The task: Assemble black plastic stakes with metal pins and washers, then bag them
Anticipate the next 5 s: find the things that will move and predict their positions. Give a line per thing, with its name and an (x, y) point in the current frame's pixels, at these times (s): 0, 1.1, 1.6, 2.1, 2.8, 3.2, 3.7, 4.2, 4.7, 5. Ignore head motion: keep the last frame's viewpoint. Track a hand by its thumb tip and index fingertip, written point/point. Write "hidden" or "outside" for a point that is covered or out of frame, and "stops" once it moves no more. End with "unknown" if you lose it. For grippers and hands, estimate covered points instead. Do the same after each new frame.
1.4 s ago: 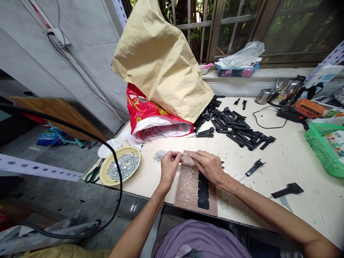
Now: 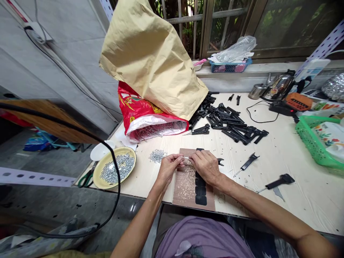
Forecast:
black plastic stake with metal pin: (216, 161) (225, 166) (230, 167) (230, 153) (230, 161) (233, 159) (267, 164) stops
black plastic stake with metal pin: hidden hidden hidden hidden hidden (203, 131) (198, 128) (196, 128) (197, 146) (203, 152)
left hand: (184, 158)/(183, 156) (189, 155)/(191, 156) (185, 155)/(186, 152) (184, 156)/(185, 152) (184, 156)/(186, 153) (184, 156)/(185, 153) (167, 157)/(169, 153) (169, 156)/(170, 156) (170, 156)/(171, 156) (174, 151)/(175, 152)
right hand: (192, 158)/(193, 161) (200, 160)/(198, 160) (207, 172)/(205, 173) (208, 159)/(207, 162) (208, 165)/(206, 168) (210, 166)/(210, 168) (192, 135)/(193, 135) (191, 137)/(188, 136) (191, 146)/(184, 143) (188, 152)/(183, 149)

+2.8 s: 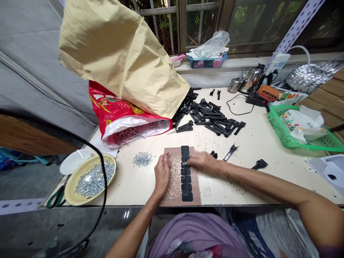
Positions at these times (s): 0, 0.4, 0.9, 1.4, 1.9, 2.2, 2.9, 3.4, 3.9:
black plastic stake with metal pin: (213, 155) (216, 153) (245, 154) stops
black plastic stake with metal pin: hidden (185, 129) (181, 126) (179, 127) (179, 145) (184, 150) (195, 155) (205, 155) (205, 157)
left hand: (167, 156)/(170, 153) (167, 156)/(170, 153) (150, 160)/(153, 155) (154, 157)/(155, 157) (155, 158)/(156, 157) (157, 153)/(158, 153) (165, 154)/(164, 155) (171, 155)/(171, 154) (172, 156)/(173, 154)
right hand: (192, 163)/(191, 165) (194, 163)/(194, 164) (176, 133)/(177, 133) (174, 135)/(172, 135) (174, 145)/(167, 143) (171, 152)/(165, 149) (176, 155)/(172, 153) (180, 156)/(181, 156) (179, 157)/(181, 158)

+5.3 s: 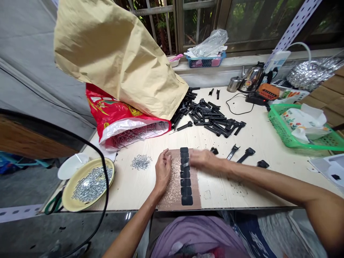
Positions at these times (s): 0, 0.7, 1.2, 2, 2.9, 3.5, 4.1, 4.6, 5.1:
black plastic stake with metal pin: hidden (215, 161) (244, 165) stops
black plastic stake with metal pin: (185, 126) (185, 126) (183, 127) (188, 138) (199, 156) (208, 160) (212, 162) (215, 160) (214, 153)
left hand: (171, 156)/(169, 149) (171, 156)/(169, 149) (165, 157)/(165, 152) (151, 160)/(152, 161) (164, 154)/(164, 155) (173, 155)/(173, 155) (179, 158)/(178, 158) (171, 153)/(168, 148) (170, 153)/(168, 149)

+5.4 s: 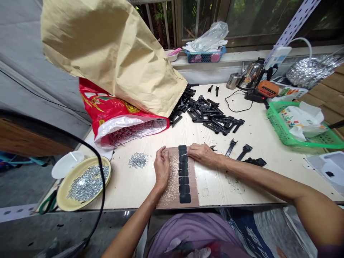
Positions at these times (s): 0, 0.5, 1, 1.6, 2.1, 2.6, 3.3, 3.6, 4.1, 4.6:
black plastic stake with metal pin: (212, 149) (228, 146) stops
bunch of black plastic stakes: hidden hidden (199, 148) (200, 132) (178, 136) (153, 140) (149, 139) (148, 138) (152, 140) (135, 148)
left hand: (168, 152)/(166, 147) (169, 150)/(166, 146) (189, 147)/(196, 137) (196, 134)/(195, 128) (186, 134)/(188, 134) (164, 141)/(161, 138) (159, 140)/(158, 135) (158, 139)/(157, 134) (158, 141)/(160, 137) (147, 150)/(146, 145)
right hand: (189, 152)/(189, 155) (212, 151)/(216, 151) (198, 136)/(197, 140) (204, 131)/(203, 130) (199, 131)/(197, 126) (175, 131)/(174, 131) (178, 118)/(176, 119) (187, 116)/(186, 117) (156, 143)/(156, 141) (184, 132)/(184, 125)

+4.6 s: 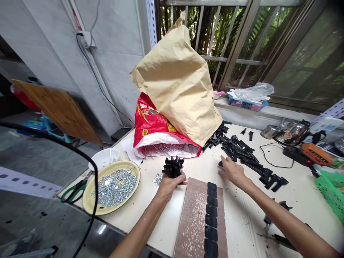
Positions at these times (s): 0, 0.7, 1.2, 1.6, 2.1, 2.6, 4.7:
bunch of black plastic stakes: (174, 167) (166, 168) (163, 168) (156, 169) (161, 172) (167, 175) (162, 173)
black plastic stake: (222, 163) (212, 155) stops
left hand: (188, 174)/(184, 167) (178, 170)/(177, 172) (174, 169)/(171, 171) (170, 171)/(167, 170) (175, 180)/(172, 175) (177, 182)/(173, 178) (173, 180)/(169, 176)

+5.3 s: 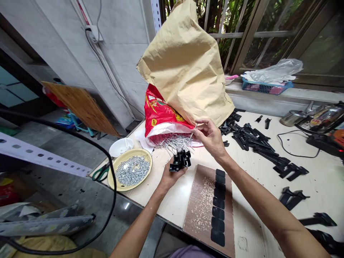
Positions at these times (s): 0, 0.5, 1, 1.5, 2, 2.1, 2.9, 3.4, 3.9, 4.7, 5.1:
bunch of black plastic stakes: (180, 161) (180, 161) (178, 158) (178, 155) (182, 155) (181, 154) (172, 148) (178, 150) (176, 150) (180, 152) (182, 151)
thin metal pin: (192, 132) (181, 147) hidden hidden hidden hidden hidden hidden hidden hidden hidden
thin metal pin: hidden hidden hidden (190, 132) (183, 141) (181, 145) hidden hidden hidden hidden hidden
left hand: (187, 168)/(184, 162) (185, 167)/(181, 162) (182, 164)/(178, 160) (186, 164)/(182, 163) (188, 164)/(184, 160) (187, 162)/(184, 158) (185, 156)/(182, 151) (190, 160)/(187, 159) (187, 158)/(182, 157) (186, 161)/(182, 160) (186, 161)/(183, 157)
right hand: (194, 132)/(196, 121) (185, 144)/(182, 140) (193, 145)/(194, 147) (191, 136)/(193, 123) (185, 141)/(183, 136) (185, 143)/(182, 138) (203, 138)/(204, 126) (199, 135)/(199, 129) (193, 135)/(192, 137) (196, 141)/(194, 142) (194, 144)/(193, 138)

